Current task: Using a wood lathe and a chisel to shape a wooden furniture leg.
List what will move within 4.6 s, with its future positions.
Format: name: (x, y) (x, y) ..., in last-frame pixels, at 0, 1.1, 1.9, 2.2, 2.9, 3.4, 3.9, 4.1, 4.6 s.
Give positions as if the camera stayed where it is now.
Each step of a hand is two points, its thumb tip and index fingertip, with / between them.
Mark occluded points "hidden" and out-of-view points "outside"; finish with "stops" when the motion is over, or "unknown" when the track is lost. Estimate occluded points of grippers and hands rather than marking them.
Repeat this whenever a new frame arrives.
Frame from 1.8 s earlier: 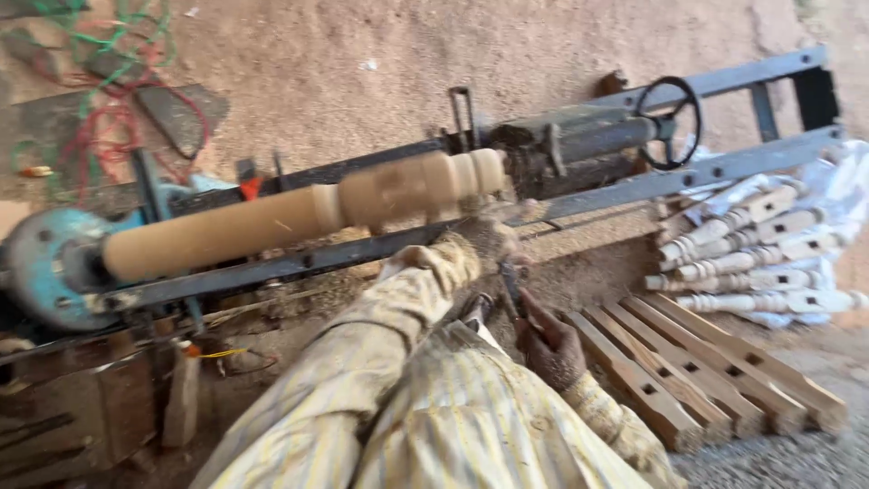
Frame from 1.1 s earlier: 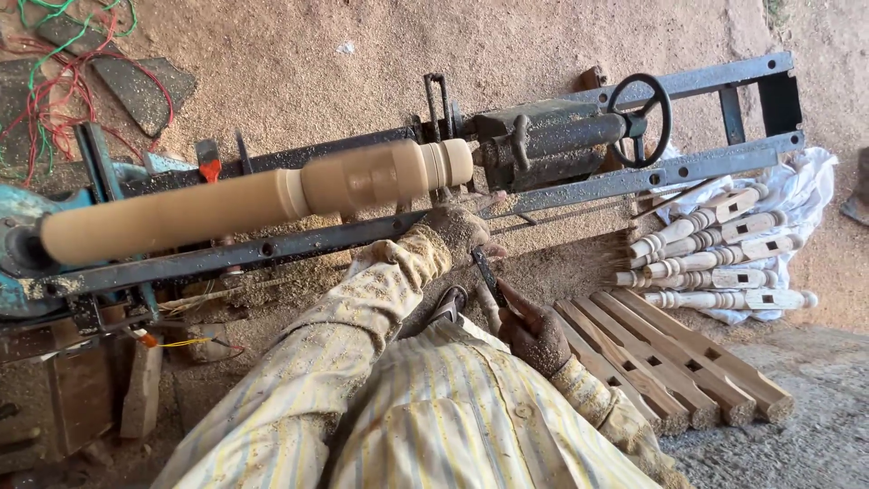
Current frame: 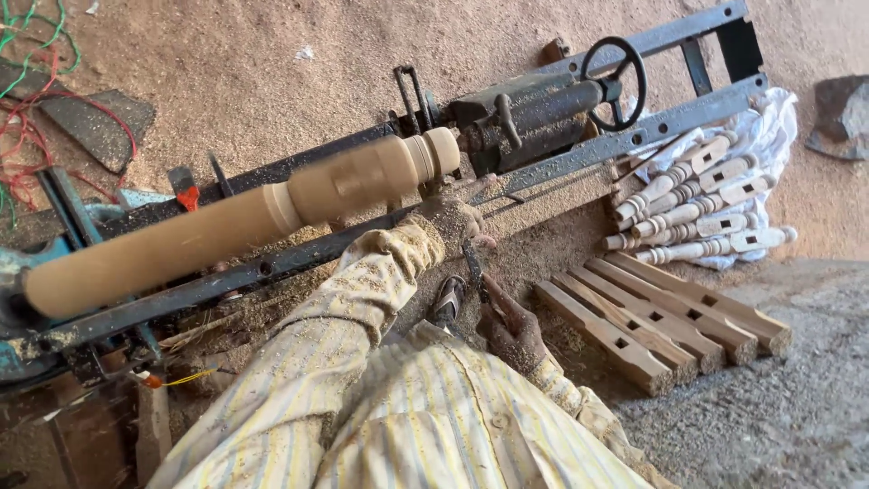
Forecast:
long dark steel turning chisel: (471, 258) (488, 258) (499, 255) (500, 259) (496, 258) (483, 257) stops
right hand: (485, 310)/(485, 276) (507, 305)/(503, 273) (533, 303)/(522, 274) (535, 305)/(526, 276) (521, 305)/(514, 277) (497, 308)/(498, 276) (493, 311)/(494, 282) (498, 311)/(499, 282) (511, 308)/(508, 281)

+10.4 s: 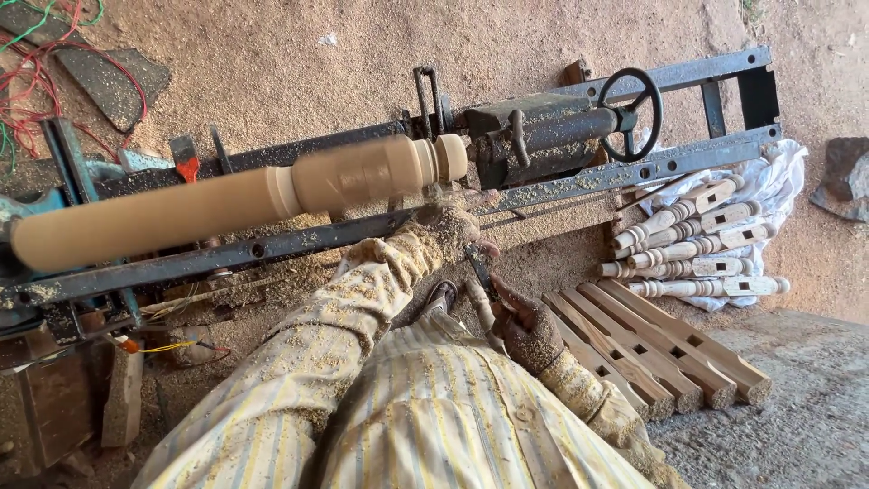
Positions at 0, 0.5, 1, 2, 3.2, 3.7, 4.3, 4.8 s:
left hand: (450, 261)/(454, 230) (452, 261)/(457, 231) (454, 261)/(462, 230) (462, 265)/(471, 236) (451, 271)/(463, 242) (451, 275)/(464, 246) stops
right hand: (503, 317)/(496, 280) (490, 310)/(489, 277) (477, 310)/(480, 276) (480, 310)/(483, 276) (481, 312)/(483, 277) (482, 307)/(484, 273) (482, 309)/(486, 272) (488, 315)/(486, 274)

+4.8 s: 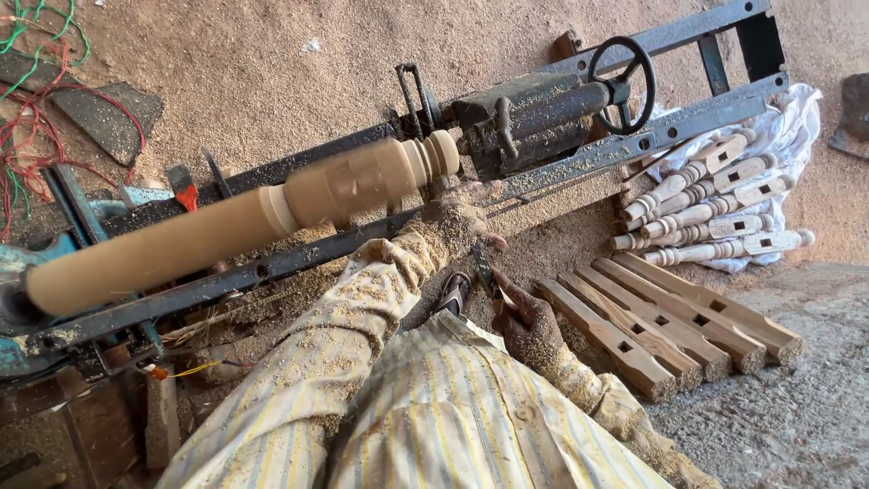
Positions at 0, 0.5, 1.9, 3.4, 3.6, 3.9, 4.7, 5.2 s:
long dark steel turning chisel: (481, 261) (486, 256) (582, 329) hidden hidden hidden (559, 196) (559, 196)
pointed flat steel chisel: (217, 175) (217, 175) hidden (189, 269) (233, 296) (298, 336) (464, 286) (467, 258)
left hand: (461, 278)/(471, 249) (459, 280)/(470, 250) (471, 329)/(475, 295) outside/(147, 483) unknown
right hand: (502, 313)/(496, 272) (503, 305)/(499, 269) (578, 356)/(576, 347) (274, 278)/(269, 252) (308, 277)/(301, 243) (387, 330)/(392, 317) (486, 303)/(474, 268) (496, 292)/(478, 253)

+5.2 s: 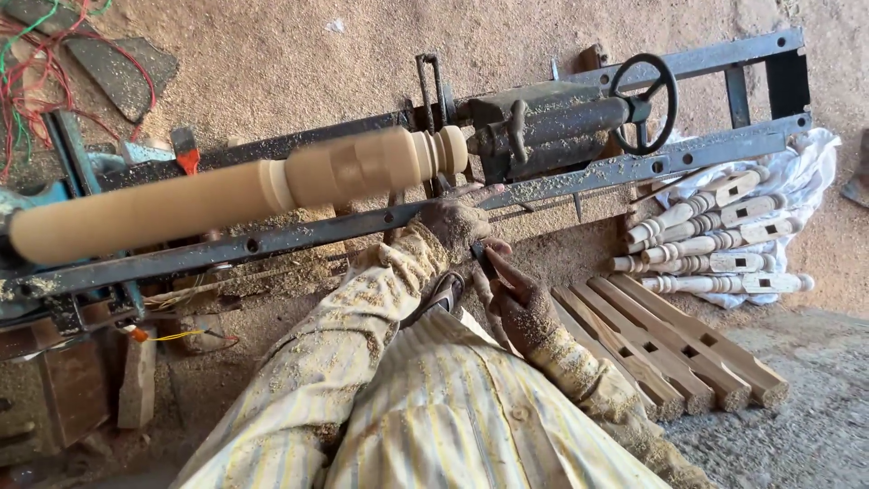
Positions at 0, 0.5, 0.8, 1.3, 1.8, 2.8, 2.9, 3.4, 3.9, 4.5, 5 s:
pointed flat steel chisel: (479, 255) (482, 256) (482, 255) (476, 256) (448, 259) (441, 259) (442, 259) (455, 253) (478, 259) (489, 253) (482, 255)
left hand: (488, 258)/(493, 243) (502, 253)/(494, 230) (500, 251)/(494, 203) (483, 247)/(487, 216) (467, 247)/(474, 234) (454, 258)/(467, 247) (456, 259)/(466, 245) (479, 263)/(472, 235) (489, 265)/(503, 242) (494, 265)/(510, 219) (499, 261)/(517, 231)
right hand: (499, 294)/(487, 253) (496, 291)/(491, 256) (496, 289)/(492, 260) (485, 288)/(481, 255) (445, 302)/(452, 258) (438, 293)/(446, 258) (443, 298)/(450, 258) (467, 302)/(464, 258) (484, 297)/(487, 258) (497, 299)/(492, 259) (491, 303)/(495, 259)

